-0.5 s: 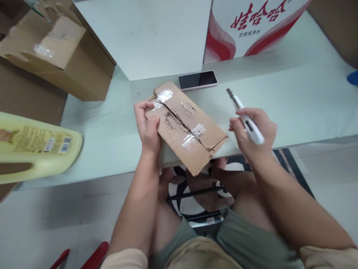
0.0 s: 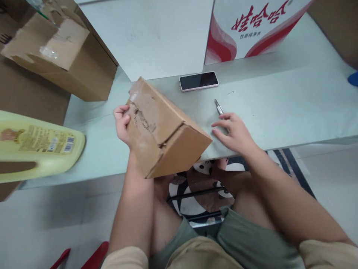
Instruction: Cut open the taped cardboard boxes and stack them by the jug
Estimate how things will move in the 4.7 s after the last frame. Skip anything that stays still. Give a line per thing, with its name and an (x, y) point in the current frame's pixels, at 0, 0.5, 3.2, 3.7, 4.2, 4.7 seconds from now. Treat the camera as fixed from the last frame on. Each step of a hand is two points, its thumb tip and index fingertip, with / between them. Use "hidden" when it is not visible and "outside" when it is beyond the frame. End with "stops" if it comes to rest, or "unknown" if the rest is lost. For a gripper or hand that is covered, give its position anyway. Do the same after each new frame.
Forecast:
small taped cardboard box: (165, 131) (183, 123) (181, 125) (171, 98) (352, 38) hidden
left hand: (128, 112)/(128, 112) (137, 105)/(157, 110) (134, 111)/(143, 117) (105, 108)/(124, 100) (107, 110)/(126, 107) (109, 108)/(122, 106)
right hand: (213, 130)/(211, 128) (236, 125)/(216, 107) (229, 118)/(223, 119) (222, 124)/(219, 132) (305, 109)/(297, 122) unknown

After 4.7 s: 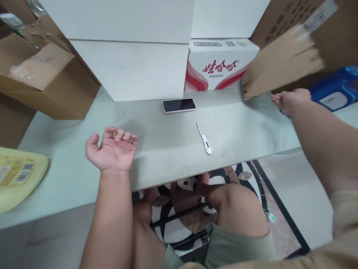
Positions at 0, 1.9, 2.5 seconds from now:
small taped cardboard box: (48, 82) (123, 150) (160, 141)
left hand: (92, 133)/(108, 131) (14, 156)/(37, 143) (93, 131)/(120, 131)

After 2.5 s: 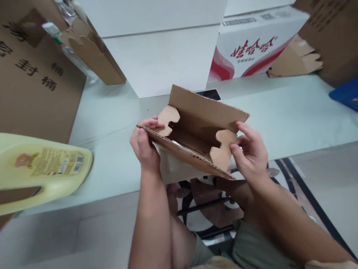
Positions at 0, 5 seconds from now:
left hand: (136, 124)/(156, 124) (176, 125)/(166, 118)
right hand: (229, 145)/(239, 124) (269, 148)/(266, 136)

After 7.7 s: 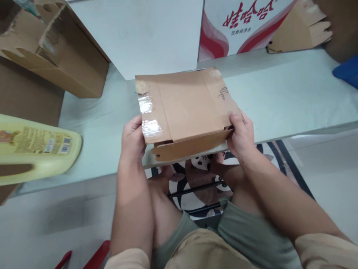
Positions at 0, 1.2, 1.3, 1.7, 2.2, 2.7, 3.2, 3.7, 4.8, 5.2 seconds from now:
small taped cardboard box: (185, 114) (192, 146) (192, 145) (189, 115) (191, 95) outside (301, 26) stops
small taped cardboard box: (59, 56) (59, 56) (59, 56) (59, 56) (59, 56) (59, 56) (59, 56) (59, 56) (154, 121) (190, 114)
left hand: (152, 121)/(149, 124) (168, 124)/(163, 123) (169, 125)/(164, 123) (162, 117)/(159, 112) (143, 103)/(150, 104) (146, 106)/(149, 108) (148, 101)/(150, 105) (109, 113)/(115, 117) (44, 132)/(64, 121) (123, 107)/(143, 98)
right hand: (230, 111)/(222, 113) (231, 122)/(223, 120) (229, 123)/(223, 119) (251, 104)/(248, 100) (232, 116)/(230, 121) outside unknown

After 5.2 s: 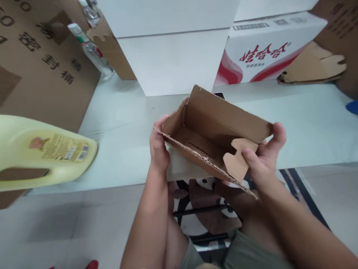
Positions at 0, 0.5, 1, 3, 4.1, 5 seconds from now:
small taped cardboard box: (213, 138) (254, 134) (249, 141) (215, 107) (228, 133) (243, 133)
left hand: (155, 129)/(170, 119) (188, 122)/(197, 123) (191, 122)/(191, 118) (166, 121)/(171, 121) (187, 128)/(179, 111) (211, 137)/(219, 122)
right hand: (240, 151)/(271, 125) (265, 147)/(278, 131) (296, 154)/(264, 143) (226, 158)/(217, 140) (247, 168)/(237, 153) (239, 146)/(238, 147)

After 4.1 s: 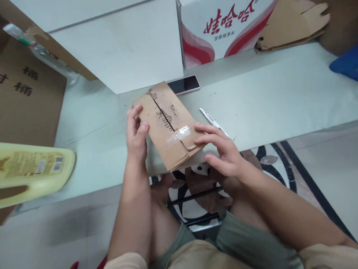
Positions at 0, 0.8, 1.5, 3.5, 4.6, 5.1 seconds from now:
small taped cardboard box: (169, 126) (174, 125) (176, 123) (160, 112) (159, 117) (163, 121)
left hand: (145, 125)/(139, 107) (163, 132)/(168, 114) (169, 136)/(185, 127) (129, 127)/(137, 125) (113, 132)/(138, 131) (127, 145)/(133, 145)
right hand: (204, 157)/(193, 143) (210, 133)/(210, 134) unknown

